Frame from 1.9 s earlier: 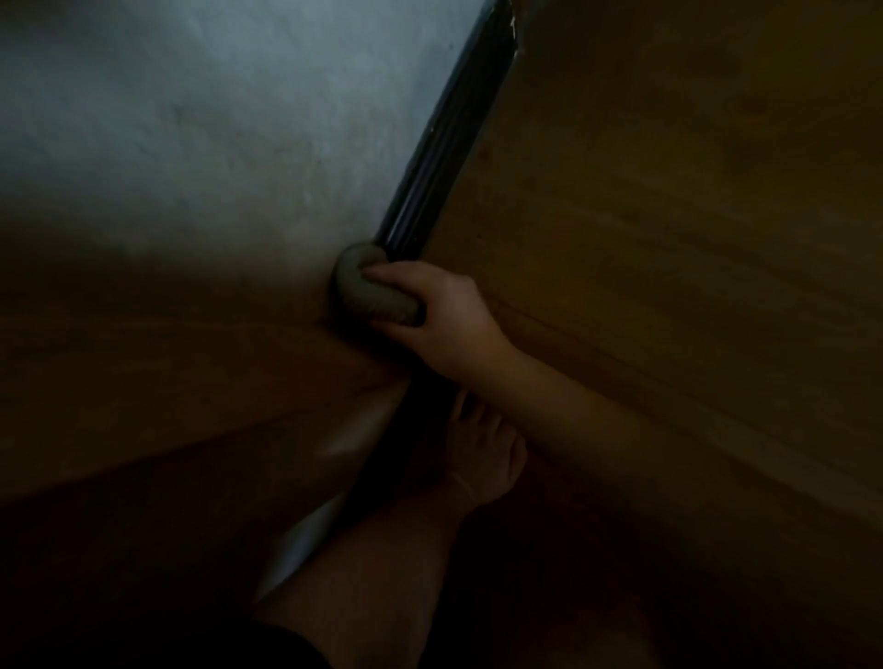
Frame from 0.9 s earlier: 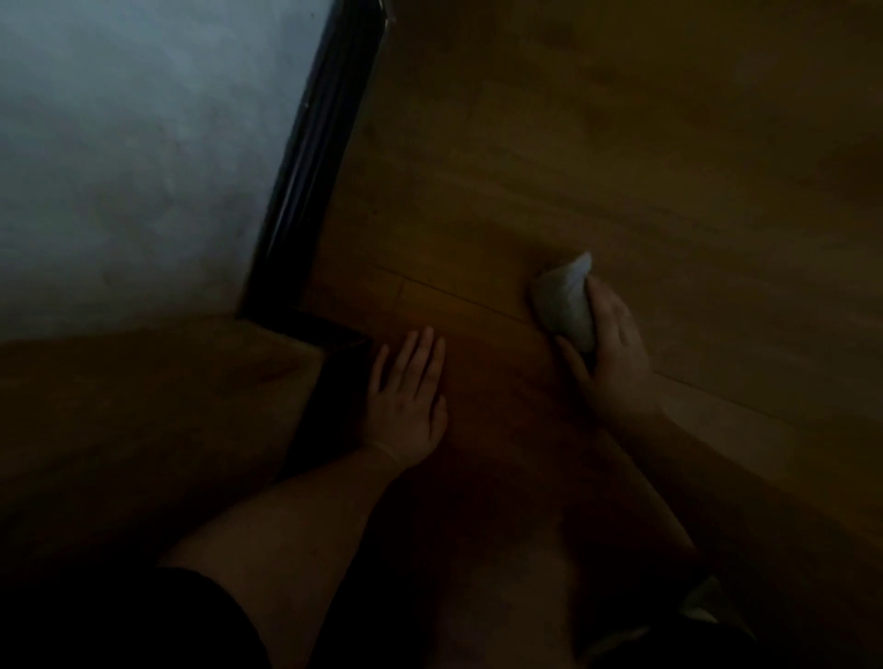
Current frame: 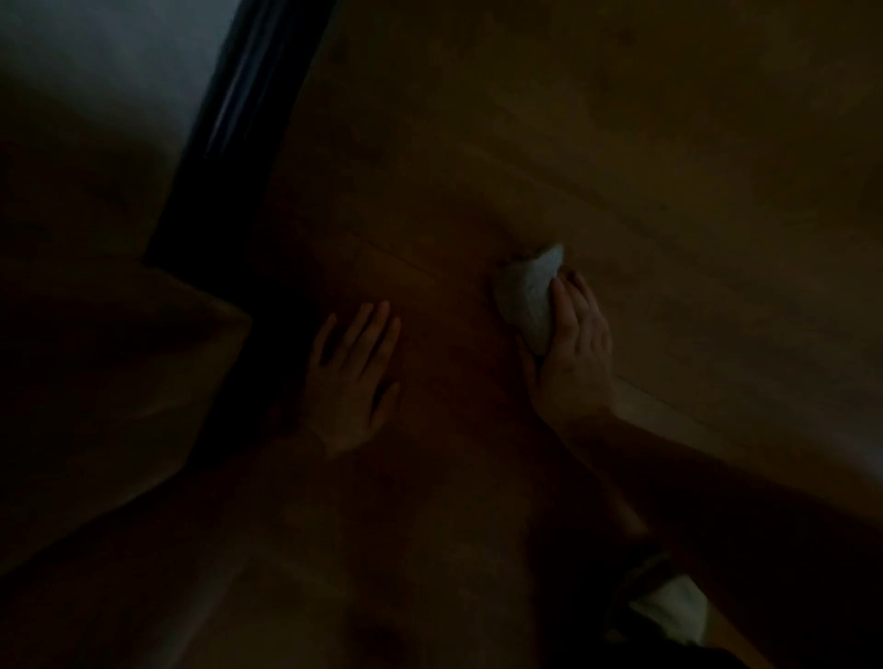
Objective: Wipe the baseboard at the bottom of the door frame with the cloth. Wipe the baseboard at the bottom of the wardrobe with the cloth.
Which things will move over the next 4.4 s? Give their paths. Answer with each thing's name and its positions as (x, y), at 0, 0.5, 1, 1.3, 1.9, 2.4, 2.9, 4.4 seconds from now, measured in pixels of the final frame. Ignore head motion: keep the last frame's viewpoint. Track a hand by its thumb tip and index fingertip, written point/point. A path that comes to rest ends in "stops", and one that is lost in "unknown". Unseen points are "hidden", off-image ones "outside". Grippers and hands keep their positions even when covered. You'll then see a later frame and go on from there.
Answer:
folded gray cloth: (527, 297) (656, 427) hidden hidden hidden hidden hidden hidden
left hand: (398, 374)/(397, 315) (384, 417)/(370, 351) unknown
right hand: (521, 330)/(564, 277) (644, 489)/(691, 398) unknown

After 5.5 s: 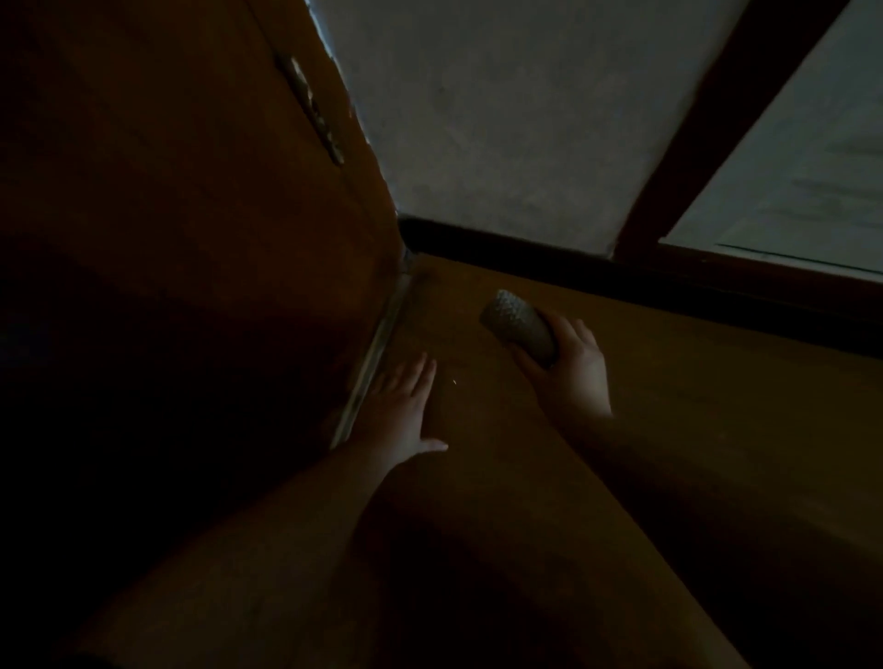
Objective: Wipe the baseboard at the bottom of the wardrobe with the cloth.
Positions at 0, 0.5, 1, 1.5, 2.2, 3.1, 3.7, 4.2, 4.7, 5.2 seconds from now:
folded gray cloth: (517, 324) (432, 265) (418, 252) (571, 294) (499, 281) (500, 262) (715, 317) (432, 245) (466, 228) (755, 295)
left hand: (451, 444)/(431, 354) (441, 449)/(422, 358) (438, 448)/(419, 357) (443, 450)/(423, 358) (438, 449)/(420, 357) (438, 449)/(421, 359) (441, 451)/(423, 358) (437, 448)/(421, 357) (438, 448)/(423, 356) (537, 457)/(542, 363)
right hand: (515, 349)/(535, 308) (431, 285)/(449, 261) (422, 262)/(436, 259) (568, 302)/(595, 293) (492, 294)/(520, 281) (496, 276)/(523, 265) (702, 333)/(737, 326) (425, 257)/(453, 246) (463, 239)/(491, 241) (747, 310)/(783, 307)

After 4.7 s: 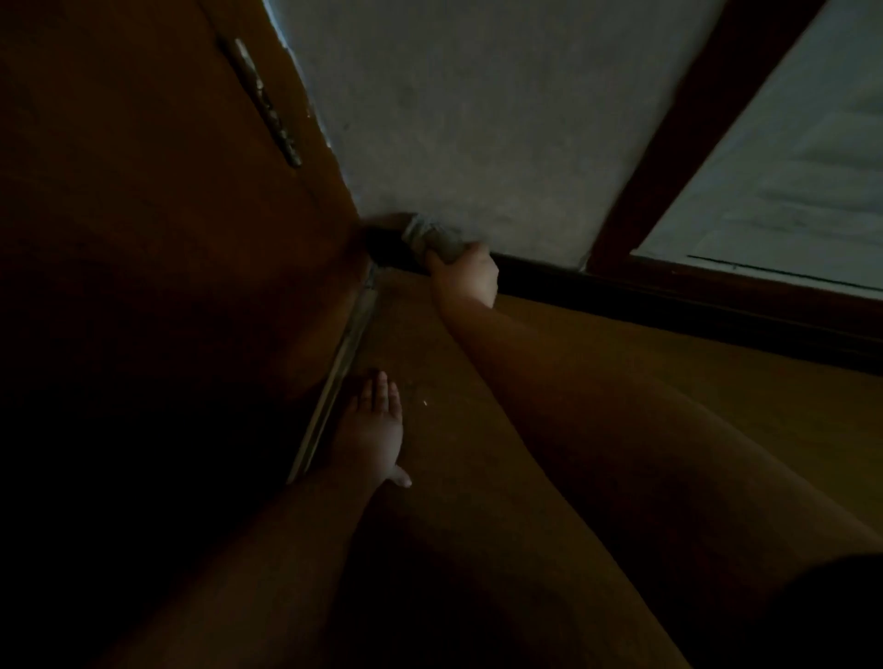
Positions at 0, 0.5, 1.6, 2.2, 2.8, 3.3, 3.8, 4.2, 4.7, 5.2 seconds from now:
folded gray cloth: (433, 240) (722, 305) (593, 318) (830, 371) (589, 314) (797, 350) (826, 354) (660, 302) (868, 357) outside
left hand: (408, 475)/(390, 376) (513, 480)/(515, 379) (544, 497)/(541, 377) (544, 498)/(541, 378) (545, 496)/(541, 377) (543, 496)/(541, 376) (544, 497)/(541, 376) (545, 496)/(542, 377) (545, 496)/(543, 377) (552, 499)/(549, 379)
right hand: (430, 251)/(459, 254) (715, 320)/(748, 317) (598, 335)/(626, 316) (827, 386)/(870, 379) (586, 329)/(618, 310) (792, 365)/(831, 348) (815, 372)/(863, 365) (652, 314)/(683, 307) (859, 373)/outside outside

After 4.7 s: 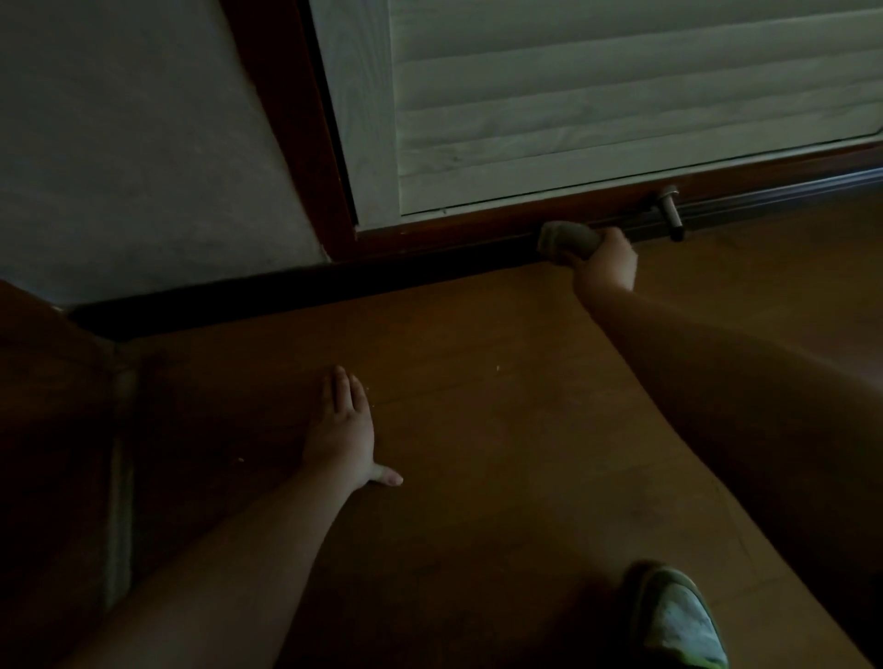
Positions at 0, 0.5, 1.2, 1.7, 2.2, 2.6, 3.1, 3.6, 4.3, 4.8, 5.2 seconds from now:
folded gray cloth: (568, 241) (646, 268) (575, 268) (554, 268) (657, 249) (616, 276) (568, 253) (716, 227) (567, 237) (650, 225) (667, 266)
left hand: (398, 478)/(350, 372) (400, 478)/(352, 373) (536, 382)/(501, 316) (563, 386)/(522, 305) (563, 383)/(527, 302) (565, 384)/(526, 304) (565, 385)/(522, 305) (564, 383)/(528, 302) (564, 382)/(527, 302) (566, 384)/(525, 303) (622, 361)/(595, 281)
right hand: (568, 256)/(589, 238) (639, 285)/(653, 261) (580, 281)/(590, 256) (560, 279)/(566, 261) (661, 262)/(672, 248) (618, 289)/(628, 281) (569, 262)/(580, 251) (711, 234)/(719, 235) (571, 245)/(574, 241) (649, 231)/(650, 236) (664, 275)/(679, 259)

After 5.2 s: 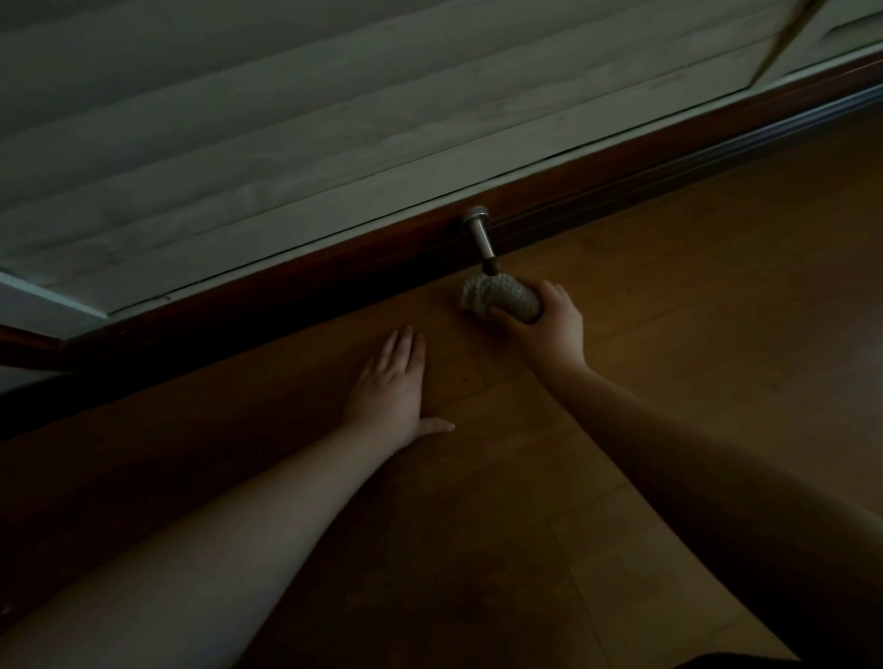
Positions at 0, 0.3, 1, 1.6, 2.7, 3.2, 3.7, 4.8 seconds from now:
folded gray cloth: (501, 297) (497, 276) (610, 227) (545, 242) (582, 214) (571, 206) (691, 162) (717, 313)
left hand: (456, 422)/(420, 326) (481, 414)/(439, 321) (480, 414)/(441, 318) (482, 415)/(441, 320) (481, 413)/(442, 318) (482, 412)/(444, 317) (481, 413)/(444, 318) (543, 346)/(542, 276)
right hand: (494, 311)/(517, 284) (498, 289)/(514, 257) (611, 241)/(628, 209) (540, 260)/(563, 226) (579, 229)/(605, 195) (571, 218)/(589, 185) (687, 178)/(711, 162) (712, 324)/(753, 304)

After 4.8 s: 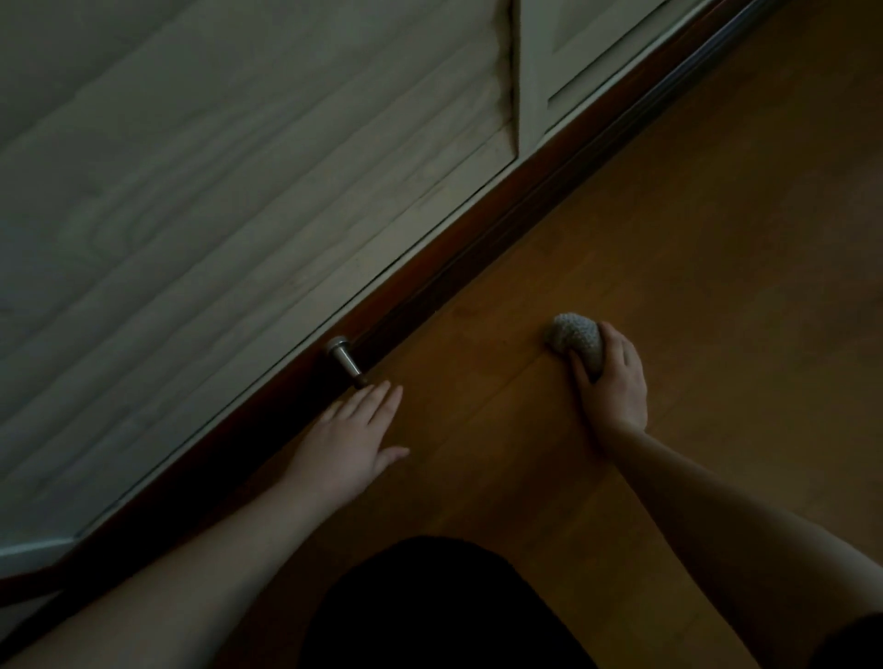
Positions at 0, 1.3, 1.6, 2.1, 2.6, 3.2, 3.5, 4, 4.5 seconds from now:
folded gray cloth: (577, 341) (594, 270) (600, 208) (575, 238) (596, 164) (486, 244) (451, 285) (606, 201) (523, 236)
left hand: (412, 441)/(399, 377) (428, 283)/(448, 227) (430, 258)/(451, 197) (512, 154)/(554, 110) (533, 110)/(576, 36) (519, 144)/(558, 78) (516, 149)/(553, 87) (495, 168)/(547, 102) (486, 174)/(546, 101)
right hand: (574, 354)/(604, 322) (589, 286)/(604, 260) (595, 219)/(616, 213) (567, 248)/(601, 229) (592, 182)/(631, 155) (470, 271)/(497, 224) (445, 316)/(461, 264) (592, 211)/(629, 198) (505, 256)/(536, 224)

